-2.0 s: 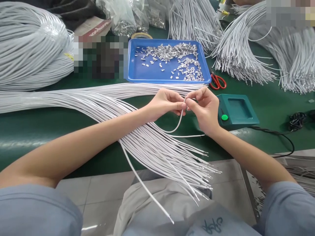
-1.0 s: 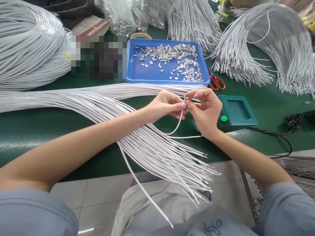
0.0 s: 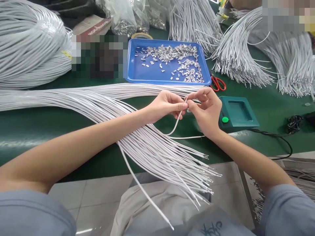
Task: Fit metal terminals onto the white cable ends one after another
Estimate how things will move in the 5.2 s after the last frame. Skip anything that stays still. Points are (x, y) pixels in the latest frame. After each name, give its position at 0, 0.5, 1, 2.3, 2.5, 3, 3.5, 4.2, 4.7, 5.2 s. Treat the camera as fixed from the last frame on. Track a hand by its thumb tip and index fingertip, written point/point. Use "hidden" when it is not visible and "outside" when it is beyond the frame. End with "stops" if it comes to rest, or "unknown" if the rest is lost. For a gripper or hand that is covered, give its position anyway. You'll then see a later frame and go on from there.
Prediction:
white cable: (176, 125) (175, 126) (177, 125) (177, 125) (177, 125) (177, 125) (177, 124) (176, 126) (187, 101) (175, 124)
left hand: (194, 108)/(186, 112) (195, 106)/(189, 113) (193, 106)/(185, 110) (192, 110)/(185, 110) (193, 111)/(186, 111) (192, 105)/(187, 108) (193, 104)/(186, 111) (193, 108)/(185, 109) (185, 98)/(181, 106) (192, 97)/(188, 103)
right hand: (187, 101)/(194, 99) (186, 100)/(200, 102) (192, 99)/(193, 92) (191, 100)/(192, 96) (189, 100)/(193, 90) (190, 98)/(192, 91) (193, 95)/(188, 88) (188, 99)/(189, 92) (189, 103)/(198, 97) (197, 97)/(198, 88)

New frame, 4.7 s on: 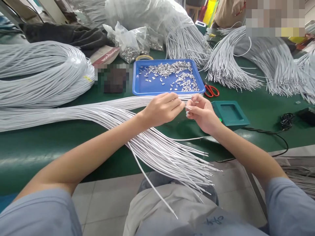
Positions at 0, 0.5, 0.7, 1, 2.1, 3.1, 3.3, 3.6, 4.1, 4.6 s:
white cable: (185, 107) (177, 126) (176, 126) (175, 126) (177, 129) (178, 132) (178, 132) (177, 133) (195, 137) hidden
left hand: (183, 105)/(181, 111) (188, 104)/(186, 108) (191, 106)/(188, 112) (190, 107)/(188, 113) (185, 116)/(188, 107) (189, 120)/(186, 113) (189, 120)/(186, 113) (188, 119)/(184, 113) (190, 142)/(187, 141) (199, 170)/(190, 173)
right hand: (186, 108)/(193, 103) (192, 103)/(192, 96) (192, 104)/(191, 94) (190, 103)/(185, 102) (196, 119)/(197, 112) (197, 116)/(200, 119) (196, 117)/(199, 117) (207, 106)/(198, 102) (193, 110)/(184, 111) (167, 137)/(169, 141)

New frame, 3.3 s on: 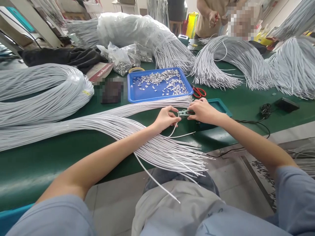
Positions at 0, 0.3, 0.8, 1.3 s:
white cable: (173, 131) (173, 132) (189, 134) hidden
left hand: (182, 119)/(178, 113) (180, 119)/(176, 113) (185, 139)/(183, 139) (193, 159)/(187, 164)
right hand: (188, 116)/(190, 116) (196, 105)/(188, 103) (184, 110)/(176, 112) (163, 136)/(166, 139)

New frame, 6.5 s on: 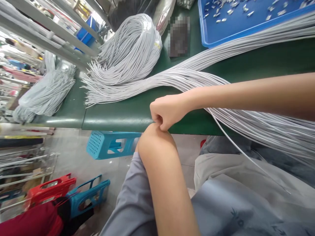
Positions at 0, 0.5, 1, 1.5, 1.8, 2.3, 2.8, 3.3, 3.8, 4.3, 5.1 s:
right hand: (166, 125)/(170, 125) outside (280, 94)/(267, 98) (286, 101)/(271, 107) (283, 101)/(268, 107) (283, 99)/(267, 104) unknown

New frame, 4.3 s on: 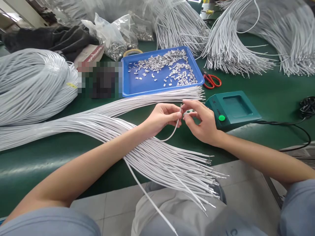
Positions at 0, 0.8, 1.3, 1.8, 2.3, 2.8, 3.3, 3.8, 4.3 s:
left hand: (186, 115)/(184, 116) (190, 120)/(183, 119) (190, 121)/(183, 119) (188, 113)/(186, 116) (188, 117)/(184, 121) (187, 115)/(185, 119) (187, 115)/(185, 119) (189, 120)/(185, 123) (188, 118)/(186, 121)
right hand: (186, 115)/(179, 106) (183, 115)/(185, 104) (183, 112)/(187, 106) (191, 108)/(187, 100) (186, 112)/(180, 104) (189, 110)/(183, 109) (190, 110)/(184, 111) (184, 111)/(184, 115) (183, 110)/(187, 115)

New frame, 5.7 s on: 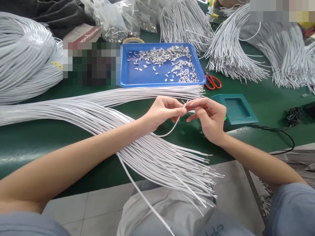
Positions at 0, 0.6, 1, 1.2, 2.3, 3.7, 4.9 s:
white cable: (173, 128) (174, 129) (173, 128) (174, 129) (192, 114) (174, 129) (173, 132)
left hand: (193, 112)/(184, 115) (194, 117)/(185, 115) (192, 114)/(184, 114) (193, 117)/(186, 115) (188, 111)/(185, 116) (187, 115)/(185, 109) (192, 122)/(192, 109)
right hand: (194, 105)/(189, 108) (187, 107)/(188, 111) (189, 105)/(188, 105) (186, 106)/(187, 110) (192, 115)/(196, 122) (200, 111)/(199, 111) (215, 92)/(208, 100)

